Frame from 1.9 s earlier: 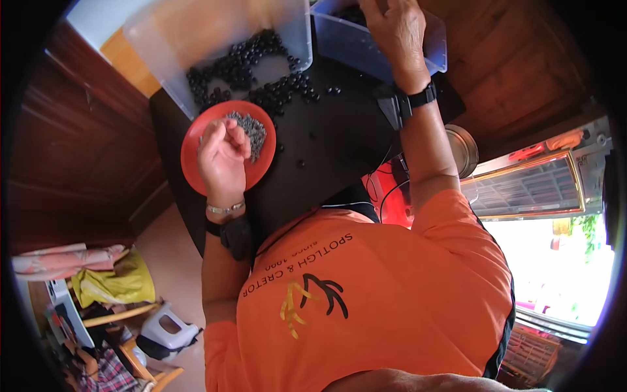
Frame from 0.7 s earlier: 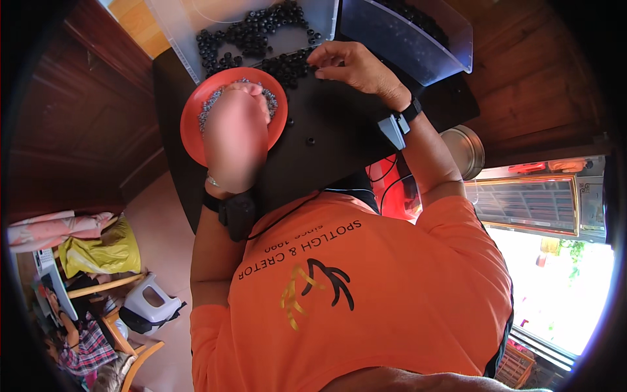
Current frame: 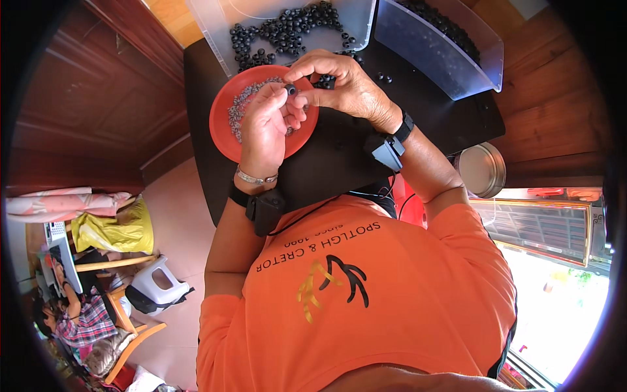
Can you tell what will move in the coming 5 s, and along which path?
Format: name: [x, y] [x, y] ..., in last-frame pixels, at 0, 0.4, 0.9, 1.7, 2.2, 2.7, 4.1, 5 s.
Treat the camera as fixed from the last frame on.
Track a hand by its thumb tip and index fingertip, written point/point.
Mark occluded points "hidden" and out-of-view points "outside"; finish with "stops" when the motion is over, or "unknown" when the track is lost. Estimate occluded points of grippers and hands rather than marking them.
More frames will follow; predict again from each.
black plastic bead-like shell: [291, 90] [293, 92] [292, 92] [295, 92] [296, 93] [278, 85] [279, 87] [232, 78]
left hand: [278, 89]/[290, 90] [282, 91]/[289, 95] [277, 90]/[293, 89] [283, 92]/[294, 88] [286, 93]/[299, 90] [266, 87]/[279, 86] [268, 89]/[283, 88] [221, 83]/[238, 79]
right hand: [299, 100]/[290, 81] [299, 102]/[292, 86] [299, 101]/[291, 86] [302, 101]/[292, 85] [301, 103]/[295, 89] [352, 68]/[348, 62] [298, 81]/[288, 72] [286, 120]/[283, 115]

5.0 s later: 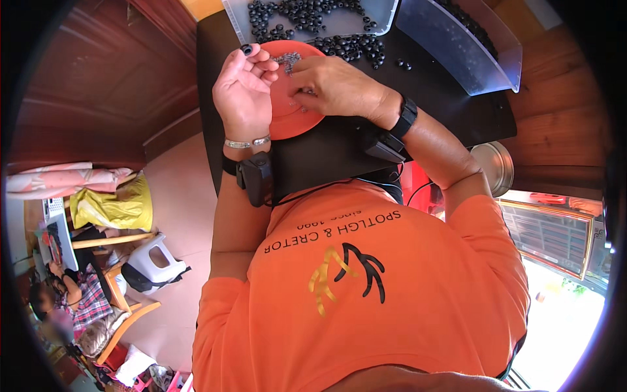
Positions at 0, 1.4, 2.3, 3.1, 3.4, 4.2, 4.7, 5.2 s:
black plastic bead-like shell: [247, 49] [299, 62] [293, 60] stops
small black plastic cap: hidden hidden hidden [307, 44] [310, 42] [301, 56] [295, 58] [296, 61]
left hand: [235, 53]/[253, 50] [290, 60]/[305, 60] [281, 60]/[296, 60] [279, 60]/[295, 61] [281, 62]/[297, 61] [286, 62]/[300, 61] [278, 61]/[289, 61] [278, 61]/[293, 57]
right hand: [300, 96]/[297, 90] [306, 60]/[298, 56] [311, 51]/[305, 46] [317, 44]/[300, 39] [317, 44]/[304, 40] [309, 57]/[299, 50] [299, 71]/[293, 51] [298, 74]/[296, 52]

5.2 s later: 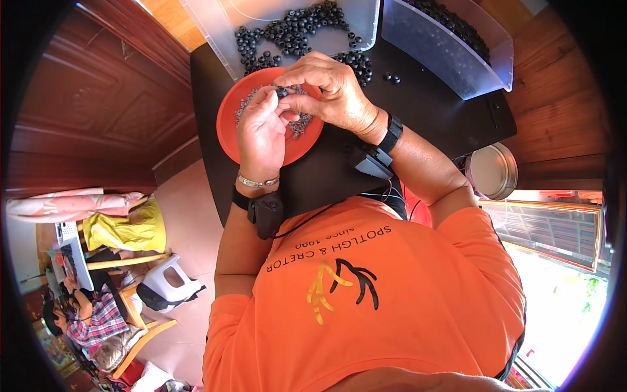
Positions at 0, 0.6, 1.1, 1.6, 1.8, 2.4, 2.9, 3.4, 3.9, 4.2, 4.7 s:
black plastic bead-like shell: hidden hidden hidden hidden hidden [352, 66] [285, 92] [286, 92] [245, 84] stops
left hand: [267, 92]/[280, 87] [264, 91]/[280, 86] [259, 91]/[272, 91] [260, 90]/[272, 92] [263, 91]/[275, 93] [264, 91]/[279, 91] [273, 92]/[285, 88] [276, 93]/[289, 88] [235, 89]/[248, 84] stops
right hand: [286, 105]/[281, 83] [285, 98]/[284, 83] [427, 7]/outside [371, 69]/[370, 64] [371, 69]/[367, 66] [362, 72]/[354, 60] [293, 98]/[281, 86] [295, 99]/[284, 86] [296, 117]/[291, 112] [297, 130]/[295, 129] [296, 98]/[291, 90]

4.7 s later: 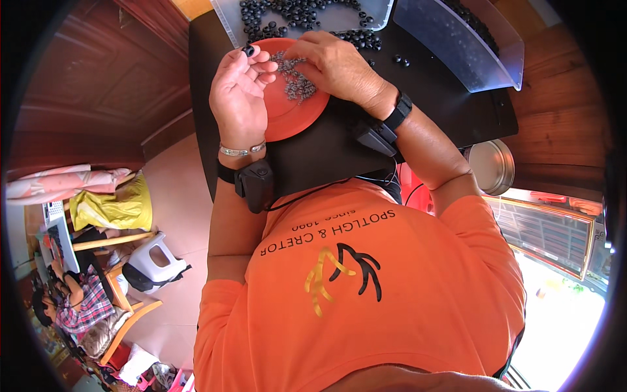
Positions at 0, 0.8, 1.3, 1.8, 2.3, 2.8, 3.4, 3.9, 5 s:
black plastic bead-like shell: [248, 50] [275, 57] [296, 62] [296, 64] [290, 58] [295, 60] [295, 62] [305, 69] [300, 70]
small black plastic cap: hidden hidden hidden hidden hidden hidden [305, 47] [306, 60] [302, 61]
left hand: [239, 55]/[251, 51] [261, 58]/[274, 57] [286, 62]/[297, 59] [286, 64]/[297, 62] [277, 60]/[294, 61] [283, 61]/[297, 62] [284, 63]/[299, 63] [291, 66]/[311, 69] [288, 65]/[306, 69]
right hand: [301, 70]/[296, 62] [306, 47]/[293, 47] [303, 54]/[291, 54] [306, 54]/[294, 47] [382, 42]/[377, 37] [367, 59]/[365, 53] [313, 46]/[298, 41] [316, 59]/[302, 55] [311, 65]/[301, 56]

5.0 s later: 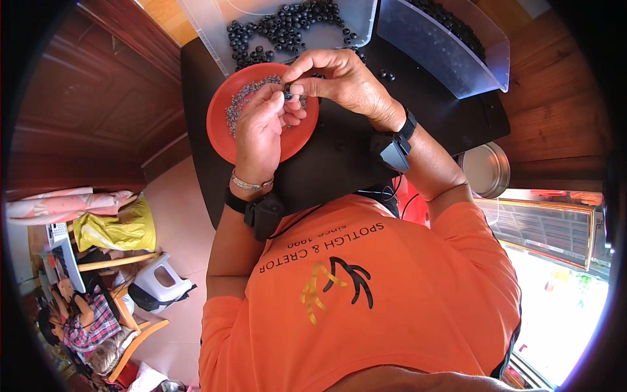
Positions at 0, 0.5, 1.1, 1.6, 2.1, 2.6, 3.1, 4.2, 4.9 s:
left hand: [275, 92]/[293, 94] [273, 91]/[286, 91] [268, 89]/[281, 87] [266, 90]/[280, 85] [249, 89]/[264, 84] [233, 84]/[246, 81] [236, 85]/[249, 85] [281, 93]/[296, 88] [278, 93]/[295, 89]
right hand: [297, 91]/[287, 83] [295, 91]/[288, 82] [288, 104]/[283, 82] [287, 101]/[281, 83] [343, 28]/[348, 13] [348, 37]/[347, 32] [331, 78]/[330, 72] [299, 105]/[286, 79] [301, 99]/[292, 84]

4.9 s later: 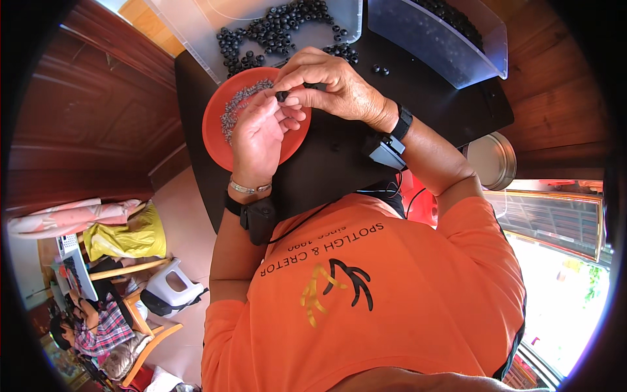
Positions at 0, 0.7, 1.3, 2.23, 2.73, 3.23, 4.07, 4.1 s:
black plastic bead-like shell: [281, 96] [284, 99] [284, 95] [207, 84] [247, 84] [266, 88] hidden hidden
left hand: [268, 98]/[285, 92] [271, 99]/[282, 94] [270, 96]/[285, 89] [200, 91]/[213, 81] [235, 90]/[249, 83] [254, 92]/[268, 85] [239, 94]/[254, 84] [239, 94]/[254, 83]
right hand: [291, 102]/[281, 88] [292, 105]/[278, 92] [292, 99]/[278, 86] [276, 118]/[275, 112] [273, 69]/[265, 72] [268, 81]/[259, 79] [257, 93]/[254, 86] [258, 93]/[255, 87]

